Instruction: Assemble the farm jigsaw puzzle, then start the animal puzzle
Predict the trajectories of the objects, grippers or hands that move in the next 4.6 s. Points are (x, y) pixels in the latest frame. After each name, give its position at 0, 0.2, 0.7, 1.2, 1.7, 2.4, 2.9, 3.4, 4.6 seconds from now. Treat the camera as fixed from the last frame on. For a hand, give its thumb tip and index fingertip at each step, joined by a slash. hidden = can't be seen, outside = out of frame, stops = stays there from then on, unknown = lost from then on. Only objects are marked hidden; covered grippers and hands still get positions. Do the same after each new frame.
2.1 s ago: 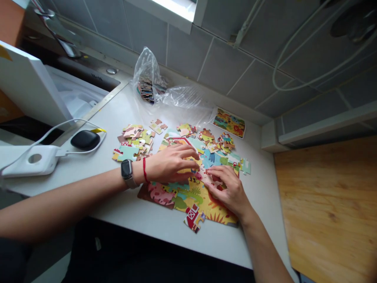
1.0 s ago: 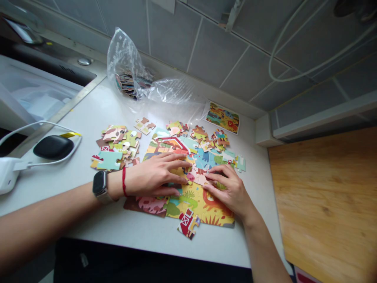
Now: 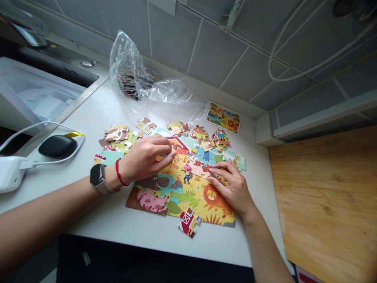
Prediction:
cow head puzzle piece: (199, 168) (199, 169) (199, 169) (197, 168) (202, 178) stops
pale blue sky puzzle piece: (242, 163) (242, 163) (242, 163) (242, 163) (242, 163) (242, 163) (243, 163) (242, 162) (221, 169)
left hand: (175, 154)/(168, 162) (175, 152)/(168, 161) (176, 154)/(169, 162) (179, 171)/(184, 169) (180, 191)/(189, 183) (183, 179)/(186, 180) stops
right hand: (212, 175)/(208, 171) (216, 175)/(217, 186) (237, 175)/(225, 183) (207, 180)/(202, 173) (219, 176)/(215, 171) (239, 167)/(241, 155) (241, 167)/(247, 164) (245, 166)/(248, 162) (225, 174)/(225, 165)

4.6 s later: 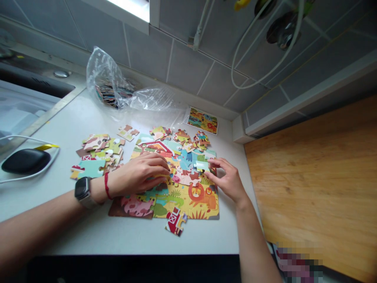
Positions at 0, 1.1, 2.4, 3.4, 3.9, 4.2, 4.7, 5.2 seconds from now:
pale blue sky puzzle piece: (202, 167) (202, 166) (187, 153) (182, 149) stops
left hand: (167, 179)/(171, 179) (165, 171)/(171, 171) (167, 184)/(172, 167) (167, 180)/(172, 167) (167, 179)/(172, 168) (168, 179)/(173, 167) (165, 172)/(169, 155) (164, 173)/(170, 155)
right hand: (206, 171)/(206, 163) (204, 172)/(204, 163) (188, 158)/(186, 151) (184, 148)/(186, 146) (185, 149)/(187, 146) (184, 154)/(182, 150) stops

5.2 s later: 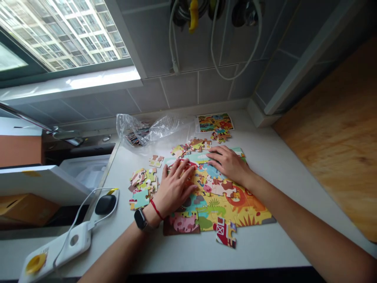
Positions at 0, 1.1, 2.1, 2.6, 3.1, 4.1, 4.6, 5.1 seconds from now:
left hand: (196, 186)/(195, 167) (206, 188)/(195, 191) (208, 196)/(204, 179) (207, 191)/(203, 179) (204, 191)/(201, 179) (204, 192)/(200, 179) (205, 194)/(200, 180) (205, 193)/(203, 182)
right hand: (209, 161)/(203, 157) (210, 161)/(205, 156) (210, 161)/(205, 156) (210, 161)/(205, 156) (212, 159)/(206, 152) (220, 188)/(215, 179) (221, 188)/(215, 179) (230, 187)/(223, 180)

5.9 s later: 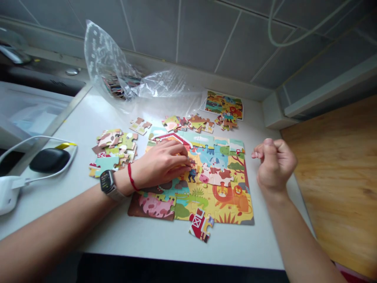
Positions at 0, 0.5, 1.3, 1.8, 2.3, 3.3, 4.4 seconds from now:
spotted cow body puzzle piece: hidden (206, 126) (206, 126) (206, 126) (206, 126) (202, 119) (223, 137)
left hand: (191, 168)/(189, 167) (171, 139)/(175, 125) (168, 134)/(174, 139) (166, 131)/(170, 133) (188, 162)/(189, 165) stops
right hand: (266, 139)/(266, 156) (243, 146)/(245, 160) (231, 154)/(235, 163) (229, 155)/(233, 164) (228, 155)/(232, 165) (195, 126)/(194, 112) (220, 132)/(224, 124)

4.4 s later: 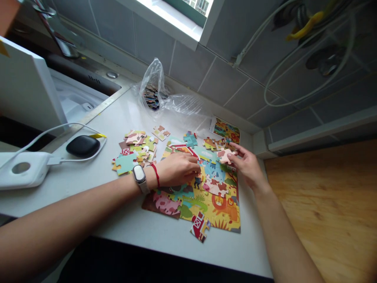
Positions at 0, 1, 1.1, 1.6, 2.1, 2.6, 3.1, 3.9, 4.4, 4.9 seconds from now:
spotted cow body puzzle piece: (226, 156) (221, 198) (221, 199) stops
left hand: (197, 172)/(197, 176) (198, 195)/(209, 194) (197, 194)/(209, 194) (197, 191)/(212, 193) (199, 192)/(209, 193) (199, 191)/(208, 193) (198, 192)/(208, 192) (202, 183)/(206, 183) (202, 174)/(202, 177) (200, 175)/(199, 176)
right hand: (226, 153)/(226, 146) (224, 196)/(225, 197) (224, 197)/(224, 198) (223, 199)/(220, 195) (222, 202)/(226, 196) (224, 201)/(219, 195) (224, 200)/(220, 197) (236, 185)/(232, 188) (241, 179)/(237, 184) (227, 150)/(231, 139)

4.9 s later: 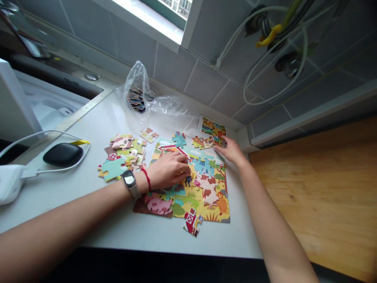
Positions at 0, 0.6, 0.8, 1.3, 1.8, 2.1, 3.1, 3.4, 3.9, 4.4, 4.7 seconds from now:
spotted cow body puzzle piece: (210, 196) (210, 196) hidden hidden hidden hidden (213, 199) (217, 197) stops
farmer figure puzzle piece: (219, 141) (210, 163) (190, 178) (185, 178) (187, 177) (187, 174) (187, 177) stops
left hand: (190, 173)/(189, 174) (174, 135)/(178, 133) (174, 134)/(177, 132) (184, 193)/(192, 172) (185, 191)/(190, 170) (185, 186)/(191, 162) (191, 181)/(189, 175) (190, 182)/(190, 176) (191, 182)/(190, 176) (192, 178)/(189, 174) (191, 176)/(187, 174)
right hand: (214, 147)/(218, 137) (203, 169)/(207, 156) (185, 189)/(190, 168) (196, 189)/(195, 173) (196, 189)/(196, 174) (197, 188)/(196, 174) (204, 187)/(200, 173) (218, 182)/(219, 173) (209, 191)/(211, 181) (216, 168)/(215, 165) (214, 147)/(214, 137)

